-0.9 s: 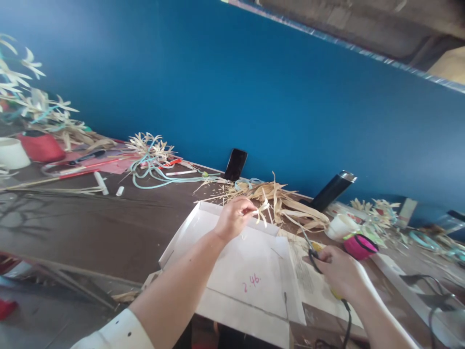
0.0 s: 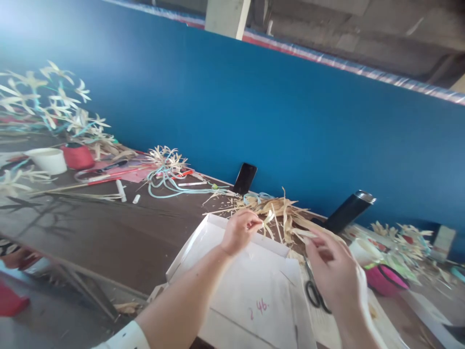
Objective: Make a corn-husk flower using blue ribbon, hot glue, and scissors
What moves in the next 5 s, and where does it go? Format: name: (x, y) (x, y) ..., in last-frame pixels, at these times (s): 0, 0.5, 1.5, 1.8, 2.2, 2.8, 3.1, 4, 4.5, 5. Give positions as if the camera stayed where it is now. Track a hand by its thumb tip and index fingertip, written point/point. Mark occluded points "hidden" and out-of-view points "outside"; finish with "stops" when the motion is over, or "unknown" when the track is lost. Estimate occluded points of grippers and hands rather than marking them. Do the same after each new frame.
small corn-husk flower: (266, 222) (253, 211) (254, 210) (259, 209) (255, 212) (256, 219) (257, 221) (257, 219) (256, 215) (257, 219)
left hand: (261, 223)/(261, 226) (251, 212)/(250, 214) (257, 218)/(252, 213) (257, 217)/(249, 201) (256, 216)/(256, 212) (254, 220)/(256, 222) (255, 222)/(256, 225) (253, 220)/(255, 221) (254, 218)/(255, 217) (255, 221)/(256, 223)
right hand: (309, 240)/(312, 229) (260, 212)/(259, 210) (252, 217)/(250, 216) (256, 217)/(254, 213) (253, 217)/(252, 214) (266, 212)/(259, 213) (261, 216)/(260, 217) stops

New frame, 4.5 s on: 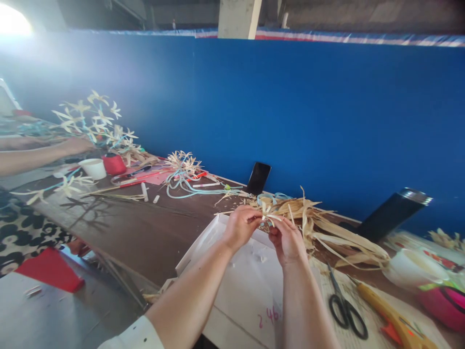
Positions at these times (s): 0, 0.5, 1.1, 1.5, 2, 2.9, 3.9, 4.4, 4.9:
left hand: (264, 218)/(265, 218) (265, 221)/(266, 223) (262, 219)/(264, 221) (260, 215)/(263, 215) (257, 216)/(263, 218) (258, 216)/(261, 217) (256, 217)/(263, 221) (256, 204)/(258, 203) (258, 208)/(257, 213)
right hand: (272, 217)/(272, 217) (271, 216)/(271, 219) (270, 216)/(272, 223) (268, 218)/(268, 212) (262, 216)/(264, 210) (264, 215)/(264, 211) (263, 216)/(263, 216) (266, 217)/(264, 216) (262, 217)/(260, 218)

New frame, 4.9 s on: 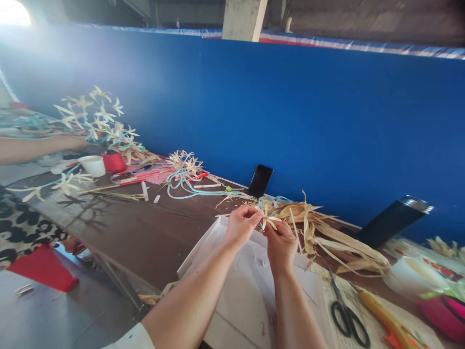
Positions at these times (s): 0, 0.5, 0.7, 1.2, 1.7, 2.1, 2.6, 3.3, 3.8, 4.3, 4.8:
left hand: (262, 212)/(261, 217) (262, 212)/(260, 218) (262, 212)/(260, 216) (263, 210)/(262, 218) (269, 221)/(262, 229) (263, 217)/(260, 223) (262, 216)/(260, 223) (267, 219)/(262, 225) stops
right hand: (265, 221)/(263, 222) (263, 221)/(264, 219) (263, 221)/(264, 218) (268, 220)/(269, 217) (271, 221)/(271, 218) (271, 221)/(271, 218) (270, 221)/(271, 218) (268, 221)/(269, 217) (268, 220)/(268, 218) stops

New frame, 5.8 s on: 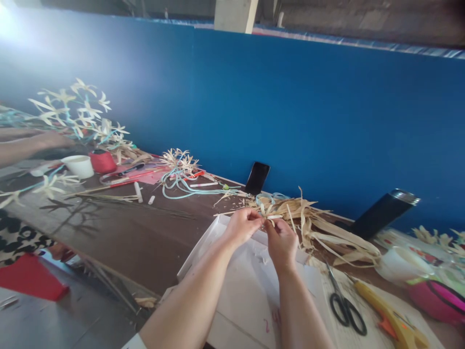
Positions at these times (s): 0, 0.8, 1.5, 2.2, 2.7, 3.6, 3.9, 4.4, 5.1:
small corn-husk flower: (266, 213) (267, 214) (268, 216) (264, 208) (267, 212) (269, 218) stops
right hand: (268, 220)/(265, 223) (266, 219)/(267, 216) (268, 219)/(266, 219) (262, 219)/(261, 213) (265, 218)/(264, 216) (280, 214)/(275, 212) (278, 216)/(276, 217) (279, 215)/(279, 218) (282, 214)/(279, 213)

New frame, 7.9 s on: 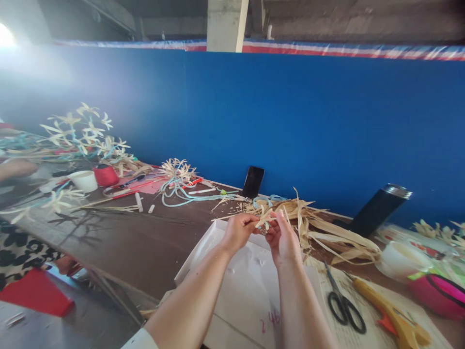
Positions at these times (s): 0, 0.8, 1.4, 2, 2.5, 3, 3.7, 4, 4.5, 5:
black-handled scissors: (339, 298) (339, 298) (339, 298) (339, 298) (339, 298) (339, 298) (338, 280) (301, 268) (298, 262) (306, 268)
small corn-husk flower: (264, 220) (264, 220) (262, 218) (262, 219) (263, 218) (260, 220) (264, 223) (265, 223) (269, 226) (270, 228)
left hand: (259, 222)/(263, 224) (261, 223)/(263, 226) (262, 221)/(265, 218) (260, 222)/(263, 220) (260, 222)/(262, 222) (260, 223)/(260, 223) (262, 226)/(264, 224) (262, 227)/(264, 223) (263, 229)/(266, 226) (265, 230)/(268, 228)
right hand: (279, 212)/(271, 213) (269, 217)/(271, 218) (273, 215)/(270, 213) (272, 214)/(270, 214) (313, 211)/(313, 212) (343, 286)/(347, 291) (342, 294)/(335, 268) (300, 278)/(293, 259) (297, 266)/(292, 253) (305, 274)/(298, 259)

